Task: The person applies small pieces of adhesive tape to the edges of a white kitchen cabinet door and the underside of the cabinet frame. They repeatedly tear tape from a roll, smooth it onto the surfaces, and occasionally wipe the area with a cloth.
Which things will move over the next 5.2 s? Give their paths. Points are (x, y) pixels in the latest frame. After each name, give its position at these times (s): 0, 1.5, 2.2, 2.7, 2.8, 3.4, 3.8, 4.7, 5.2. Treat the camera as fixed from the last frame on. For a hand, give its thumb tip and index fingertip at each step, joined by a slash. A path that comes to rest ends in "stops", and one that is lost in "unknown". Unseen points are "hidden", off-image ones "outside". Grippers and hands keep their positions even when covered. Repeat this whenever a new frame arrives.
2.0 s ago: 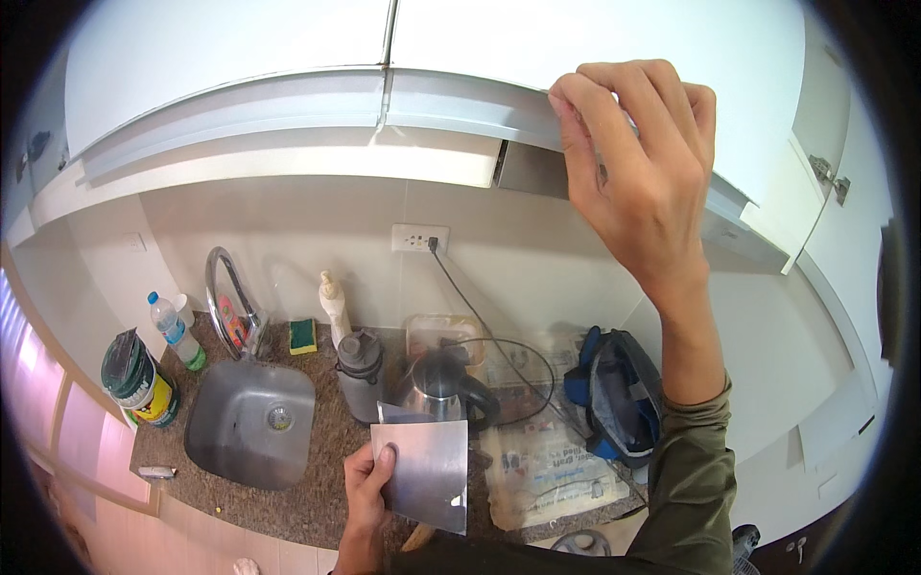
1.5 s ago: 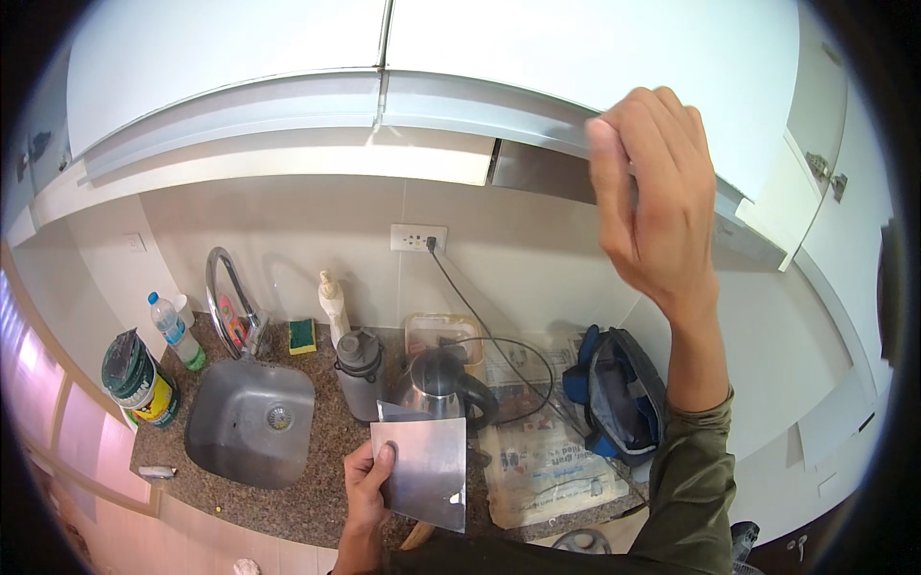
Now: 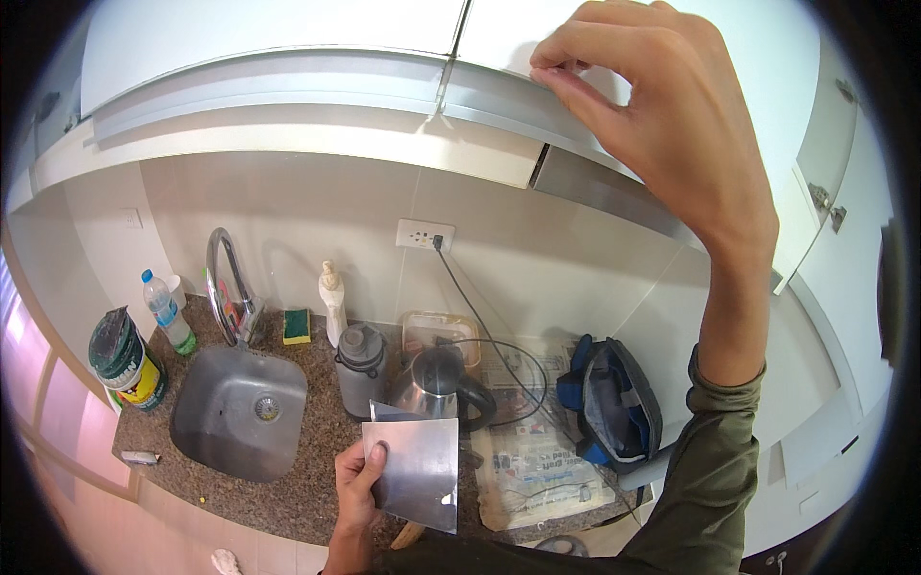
right hand: (569, 72)/(583, 82) (592, 23)/(614, 28) (591, 29)/(628, 41) (601, 33)/(628, 53) (621, 49)/(653, 63) (630, 46)/(642, 72) (601, 40)/(623, 64) (572, 32)/(600, 59) (571, 52)/(633, 72)

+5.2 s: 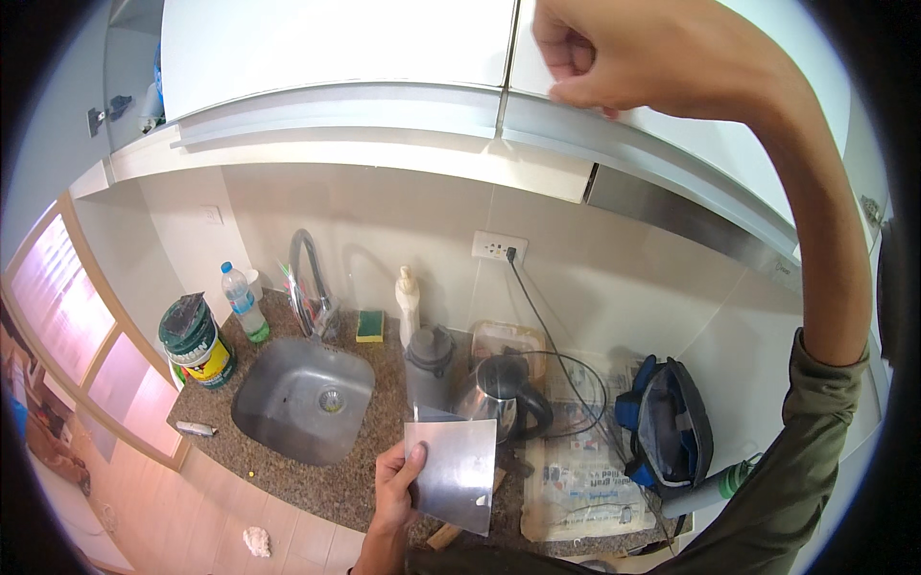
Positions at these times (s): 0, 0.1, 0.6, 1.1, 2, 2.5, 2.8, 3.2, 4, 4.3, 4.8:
wide silver metal scraper plate: (452, 471) (452, 470) (454, 464) (461, 459) (459, 459) (451, 466) (444, 461) (400, 433) (389, 423) (369, 415) (363, 406)
small dark blue scraper blade: (436, 414) (436, 413) (440, 407) (450, 402) (448, 402) (438, 409) (432, 406) (397, 375) (390, 367) (376, 362) (374, 354)
left hand: (416, 447)/(437, 437) (417, 447)/(438, 437) (421, 440)/(441, 431) (427, 432)/(450, 427) (426, 433)/(446, 426) (417, 438)/(438, 431) (410, 435)/(430, 428) (370, 400)/(391, 402) (358, 385)/(376, 392) (343, 375)/(362, 382) (338, 364)/(356, 374)
right hand: (601, 79)/(653, 93) (601, 81)/(649, 99) (590, 75)/(623, 90) (598, 79)/(627, 94) (597, 57)/(625, 80) (613, 71)/(649, 92) (570, 34)/(590, 48) (612, 145)/(544, 101) (600, 134)/(585, 108) (586, 138)/(565, 112) (595, 139)/(568, 108)

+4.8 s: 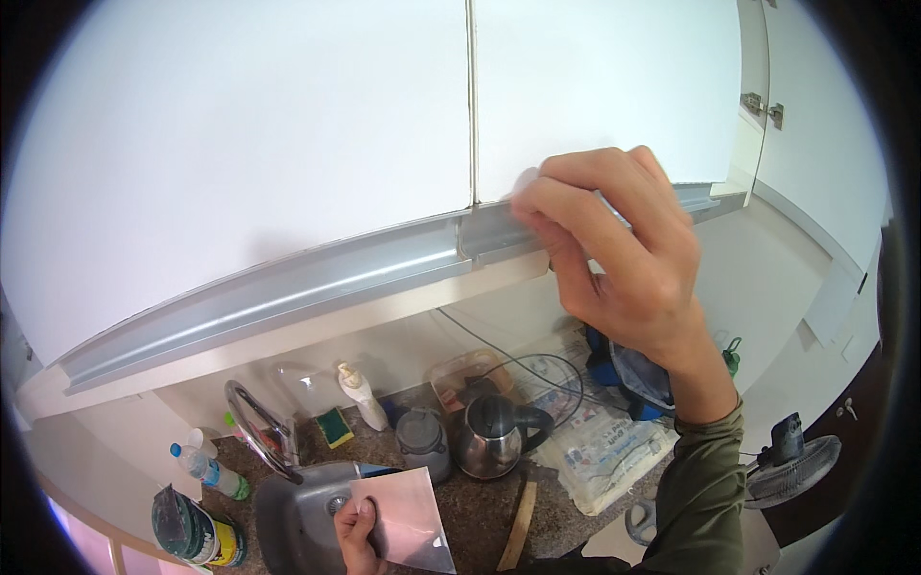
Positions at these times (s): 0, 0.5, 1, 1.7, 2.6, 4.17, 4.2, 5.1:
left hand: (354, 500)/(372, 495) (361, 496)/(379, 489) (368, 497)/(385, 489) (372, 495)/(391, 487) (372, 495)/(391, 489) (376, 498)/(393, 490) stops
right hand: (552, 209)/(535, 196) (569, 186)/(564, 172) (585, 168)/(604, 165) (565, 172)/(641, 181) (559, 171)/(616, 173) (577, 168)/(627, 170) (578, 166)/(629, 168) (533, 144)/(594, 157)

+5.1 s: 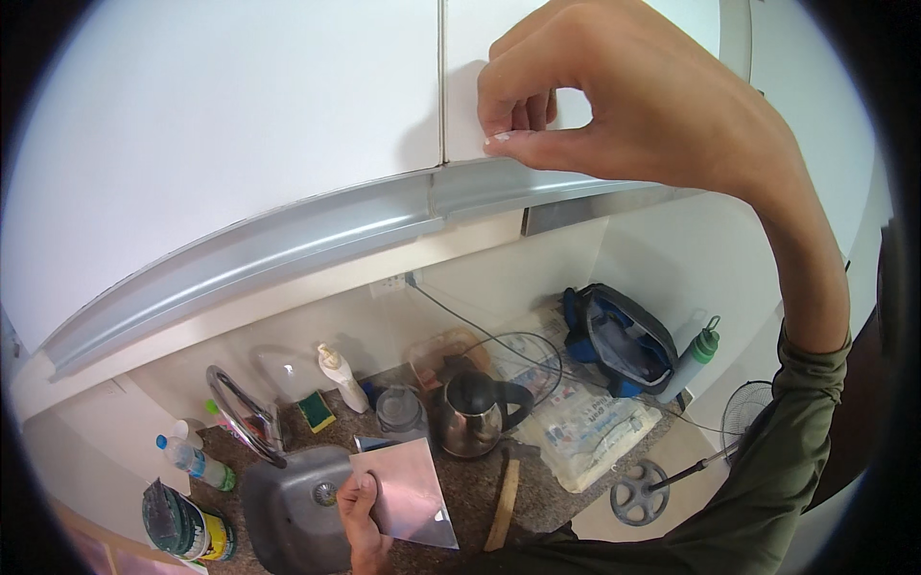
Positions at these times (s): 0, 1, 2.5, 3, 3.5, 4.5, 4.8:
wide silver metal scraper plate: (403, 492) (405, 491) (417, 517) (418, 523) (414, 518) (430, 538) (470, 534)
small dark blue scraper blade: (377, 444) (378, 443) (383, 469) (382, 476) (381, 470) (398, 489) (443, 479)
left hand: (363, 477)/(379, 469) (365, 476)/(382, 466) (375, 506)/(393, 494) (375, 513)/(392, 503) (371, 507)/(390, 496) (388, 524)/(402, 510) (431, 522)/(442, 504)
right hand: (503, 110)/(561, 120) (552, 143)/(606, 138) (542, 172)/(527, 147) (523, 166)/(507, 153) (543, 169)/(531, 161) (523, 251)/(512, 201) (523, 424)/(501, 403)

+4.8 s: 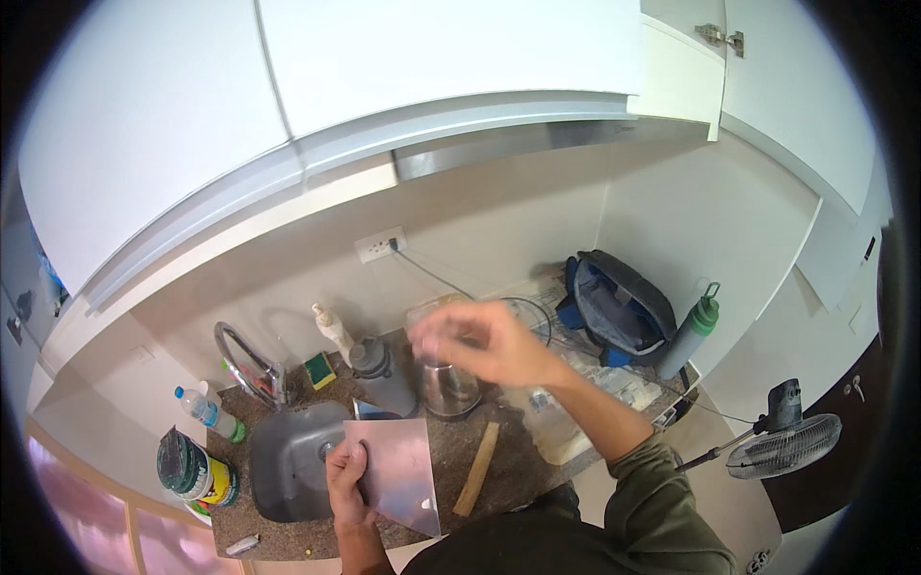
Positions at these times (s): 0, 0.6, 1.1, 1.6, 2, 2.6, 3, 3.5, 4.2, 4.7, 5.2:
wide silver metal scraper plate: (394, 470) (522, 441) (490, 462) (479, 459) (471, 449) (469, 443) (473, 446) (477, 450) (489, 427) (543, 417) (524, 385)
small dark blue scraper blade: (374, 411) (500, 389) (463, 409) (455, 409) (449, 399) (449, 396) (452, 398) (456, 401) (509, 382) (546, 367) (579, 374)
left hand: (353, 447)/(375, 438) (489, 422)/(498, 412) (454, 446)/(463, 437) (448, 442)/(456, 433) (440, 435)/(445, 422) (437, 430)/(442, 419) (439, 429)/(447, 422) (441, 432)/(450, 427) (457, 407)/(455, 399) (527, 398)/(530, 393) (507, 349)/(513, 360)
right hand: (432, 359)/(417, 339) (600, 185)/(628, 134) (584, 123)/(624, 89) (533, 133)/(549, 96) (617, 110)/(623, 103) (624, 103)/(629, 95) (619, 102)/(627, 94) (615, 104)/(622, 96) (546, 274)/(543, 269) (544, 363)/(537, 358) (600, 371)/(589, 363)

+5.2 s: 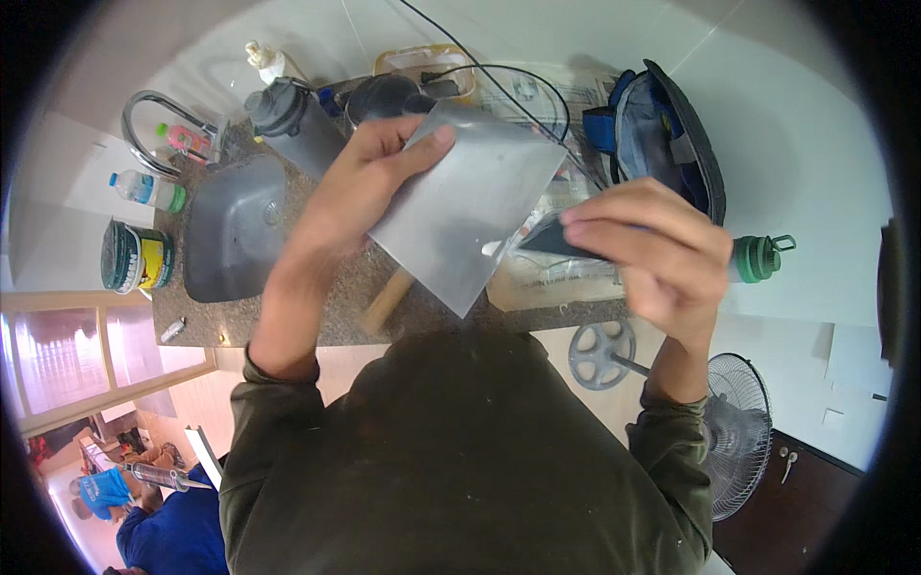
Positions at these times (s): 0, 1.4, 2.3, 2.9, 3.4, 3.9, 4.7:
wide silver metal scraper plate: (468, 204) (495, 191) (495, 216) (488, 212) (479, 219) (488, 229) (488, 222)
small dark blue scraper blade: (564, 239) (634, 207) (556, 216) (548, 240) (618, 193) hidden hidden
left hand: (455, 131)/(468, 153) (491, 124)/(493, 152) (491, 154)/(486, 181) (492, 150)/(481, 180) (474, 166)/(460, 185) (489, 177)/(494, 193) (487, 174)/(490, 193)
right hand: (604, 255)/(591, 230) (633, 213)/(630, 204) (584, 225)/(574, 211) (579, 248)/(560, 235) (623, 202)/(624, 173) unknown

